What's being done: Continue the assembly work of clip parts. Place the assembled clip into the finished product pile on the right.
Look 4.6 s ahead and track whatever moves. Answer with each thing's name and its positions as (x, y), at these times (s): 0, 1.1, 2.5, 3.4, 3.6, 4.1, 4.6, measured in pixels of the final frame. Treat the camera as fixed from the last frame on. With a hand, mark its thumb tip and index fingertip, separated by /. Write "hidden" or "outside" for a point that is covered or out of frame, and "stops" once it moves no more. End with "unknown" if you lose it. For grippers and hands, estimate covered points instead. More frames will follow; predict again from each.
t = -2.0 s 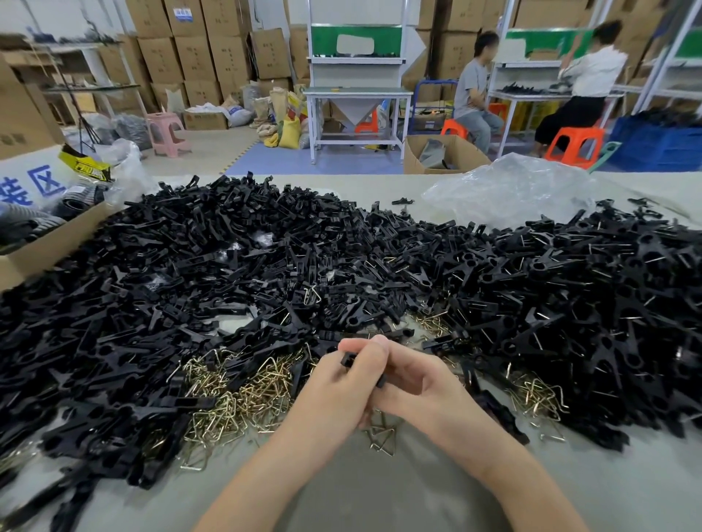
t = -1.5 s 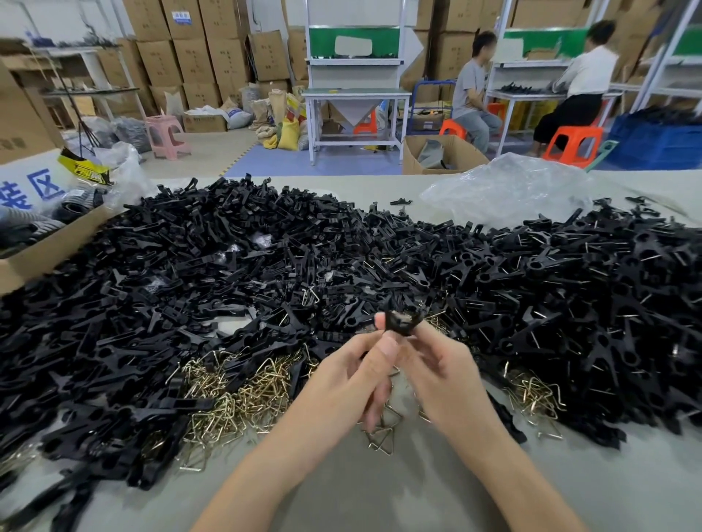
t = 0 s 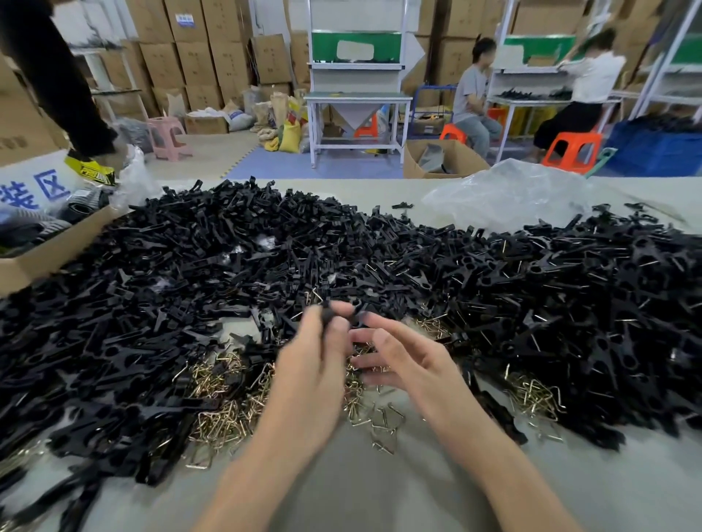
black plastic clip half: (328, 316) (354, 317) (353, 321) (384, 322) (390, 316) (415, 305) (401, 306)
black plastic clip half: (360, 320) (391, 330) (390, 326) (397, 326) (400, 324) (421, 308) (409, 313)
left hand: (340, 322)/(356, 317) (342, 325)/(357, 306) (357, 327)/(372, 318) (376, 348)/(388, 321) (369, 346)/(377, 309) (368, 378)/(370, 361) (340, 337)/(354, 323)
right hand: (372, 332)/(355, 317) (386, 332)/(376, 316) (386, 330)/(379, 303) (388, 333)/(385, 299) (392, 329)/(391, 295) (408, 322)/(417, 284) (395, 329)/(402, 291)

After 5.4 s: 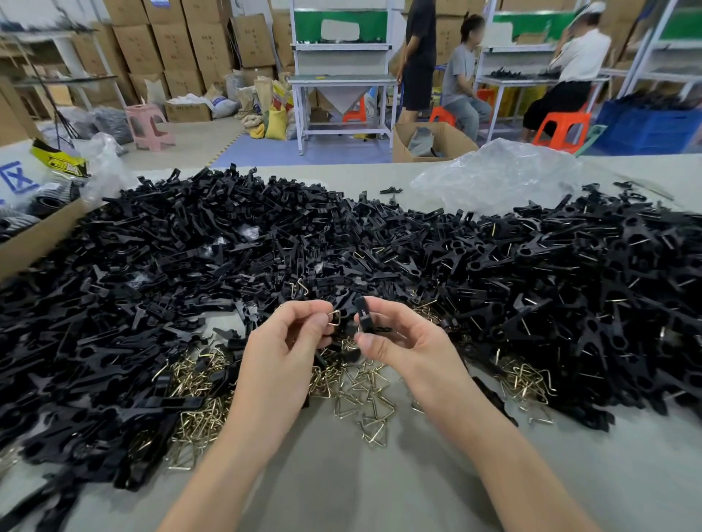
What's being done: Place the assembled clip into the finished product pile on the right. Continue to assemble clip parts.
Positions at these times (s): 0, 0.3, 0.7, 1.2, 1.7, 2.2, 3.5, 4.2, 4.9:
black plastic clip half: (361, 309) (356, 312) (356, 322) (356, 320) (358, 324) (340, 337) (388, 298) hidden hidden
black plastic clip half: (366, 322) (363, 326) (363, 335) (362, 331) (364, 334) (355, 344) (388, 303) hidden hidden
brass wire spring: (333, 318) (342, 319) (337, 321) (342, 327) (347, 325) hidden hidden hidden hidden
left hand: (319, 314)/(332, 308) (336, 325)/(352, 303) (328, 316)/(336, 320) (323, 313)/(338, 320) (344, 329)/(353, 338) (368, 340)/(382, 352) (363, 313)/(394, 323) (298, 334)/(294, 321) (231, 285)/(257, 278)
right hand: (356, 344)/(357, 305) (351, 346)/(349, 307) (351, 351)/(350, 312) (348, 347)/(351, 301) (353, 350)/(354, 309) (342, 362)/(335, 319) (371, 318)/(380, 292) (397, 313)/(381, 297) (360, 340)/(343, 321)

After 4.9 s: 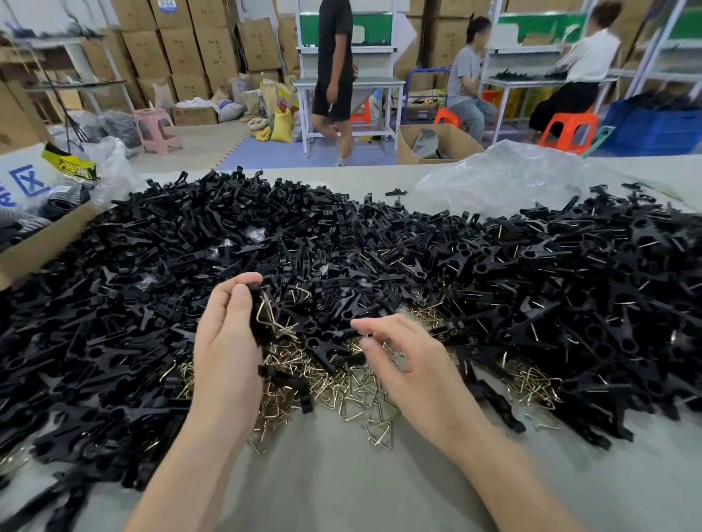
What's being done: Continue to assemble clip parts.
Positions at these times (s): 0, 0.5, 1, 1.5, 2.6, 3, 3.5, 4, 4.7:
black plastic clip half: (258, 310) (281, 317) (300, 320) (322, 305) (326, 316) (345, 318) (357, 325) (374, 314) (422, 291)
black plastic clip half: hidden hidden (339, 340) (361, 332) (386, 323) (376, 330) (374, 332) (389, 318) (425, 300)
left hand: (238, 286)/(264, 279) (273, 288)/(286, 284) (283, 293)/(300, 288) (321, 315)/(333, 287) (334, 316)/(338, 291) (345, 316)/(357, 303) (360, 325)/(356, 315) (374, 342)/(384, 314) (385, 391)/(381, 366)
right hand: (366, 341)/(348, 323) (340, 351)/(331, 322) (350, 349)/(341, 335) (364, 341)/(356, 323) (382, 317)/(375, 297) (372, 332)/(365, 311) (373, 334)/(362, 312) (382, 323)/(381, 305) (402, 310)/(403, 292)

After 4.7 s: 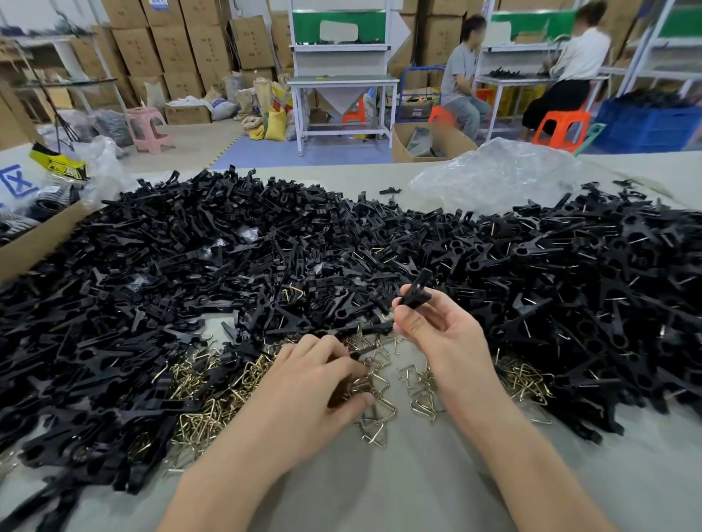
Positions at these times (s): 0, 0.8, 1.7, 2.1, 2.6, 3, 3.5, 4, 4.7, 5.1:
black plastic clip half: (415, 290) (364, 325) (393, 303) (409, 290) (407, 300) (401, 297) (373, 318) (365, 325) (367, 322) (364, 330)
black plastic clip half: (418, 298) (369, 332) (399, 310) (415, 298) (412, 306) (407, 306) (380, 323) (372, 331) (374, 328) (369, 335)
left hand: (378, 390)/(374, 365) (323, 315)/(335, 304) (339, 304)/(351, 292) (367, 323)/(375, 322) (372, 370)/(372, 357) (376, 376)/(379, 376) (342, 316)/(347, 327) (344, 322)/(349, 336) (342, 319)/(348, 335) (344, 325)/(347, 346)
right hand: (395, 309)/(396, 291) (359, 345)/(358, 312) (385, 317)/(391, 291) (401, 307)/(409, 282) (395, 312)/(404, 289) (394, 312)/(403, 289) (374, 333)/(367, 306) (368, 341)/(357, 313) (376, 335)/(363, 307) (370, 343)/(361, 314)

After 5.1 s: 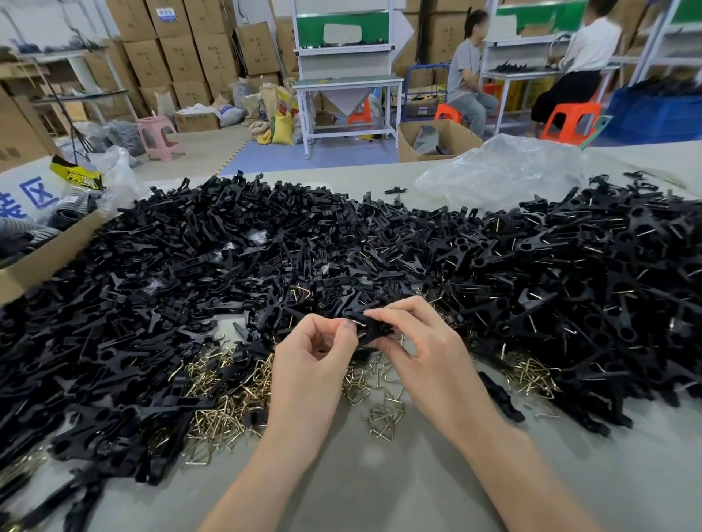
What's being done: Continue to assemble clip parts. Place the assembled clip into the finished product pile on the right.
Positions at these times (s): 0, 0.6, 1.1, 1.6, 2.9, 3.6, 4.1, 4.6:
black plastic clip half: (370, 327) (356, 347) (344, 360) (341, 358) hidden hidden hidden hidden
black plastic clip half: (375, 331) (360, 358) hidden hidden hidden hidden hidden hidden
black plastic clip half: hidden hidden hidden hidden hidden hidden (384, 325) (374, 314)
left hand: (350, 322)/(353, 342) (370, 352)/(358, 348) (378, 359)/(383, 358) (374, 355)/(382, 367) (229, 372)/(218, 376) (311, 343)/(301, 337) (322, 316)/(335, 346) (340, 309)/(348, 305)
right hand: (376, 339)/(366, 311) (364, 356)/(348, 330) (361, 379)/(326, 343) (355, 384)/(328, 335) (322, 370)/(318, 340) (342, 347)/(325, 342) (390, 311)/(376, 305) (364, 320)/(357, 303)

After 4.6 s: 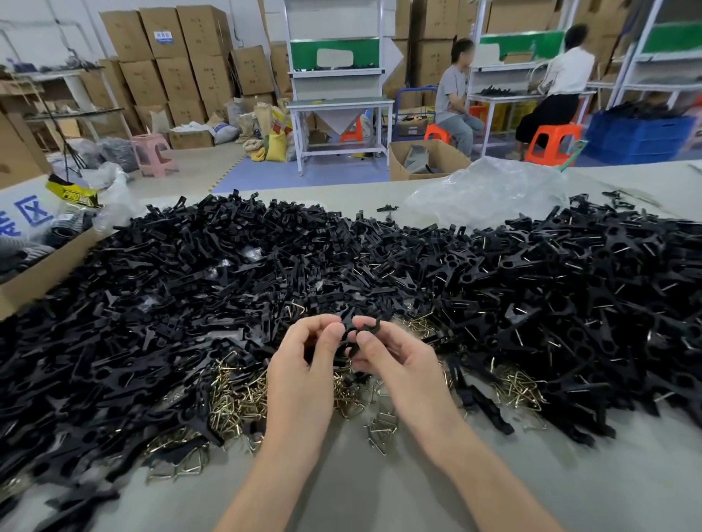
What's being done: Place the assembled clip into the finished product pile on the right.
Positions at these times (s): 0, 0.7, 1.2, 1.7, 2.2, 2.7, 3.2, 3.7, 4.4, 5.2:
black plastic clip half: (343, 327) (349, 338) (345, 333) (348, 344) (349, 347) (358, 346) (394, 324) (381, 323) (361, 334) (326, 360)
black plastic clip half: (367, 330) (375, 328) (363, 337) (363, 344) (362, 348) (365, 357) (397, 331) (384, 332) (368, 342) (340, 372)
brass wire spring: hidden hidden hidden hidden hidden hidden hidden (335, 335) (351, 350) hidden
left hand: (335, 325)/(342, 321) (336, 322)/(350, 328) (345, 338)/(346, 302) (345, 337)/(352, 309) (344, 340)/(346, 320) (327, 328)/(335, 317) (346, 370)/(346, 365) (324, 339)/(334, 337) (340, 344)/(337, 313) (350, 333)/(384, 346)
right hand: (358, 335)/(351, 319) (370, 333)/(373, 302) (360, 343)/(362, 311) (363, 349)/(360, 320) (360, 354)/(356, 323) (371, 346)/(367, 326) (404, 321)/(407, 307) (393, 329)/(394, 313) (373, 341)/(376, 324) (341, 366)/(326, 363)

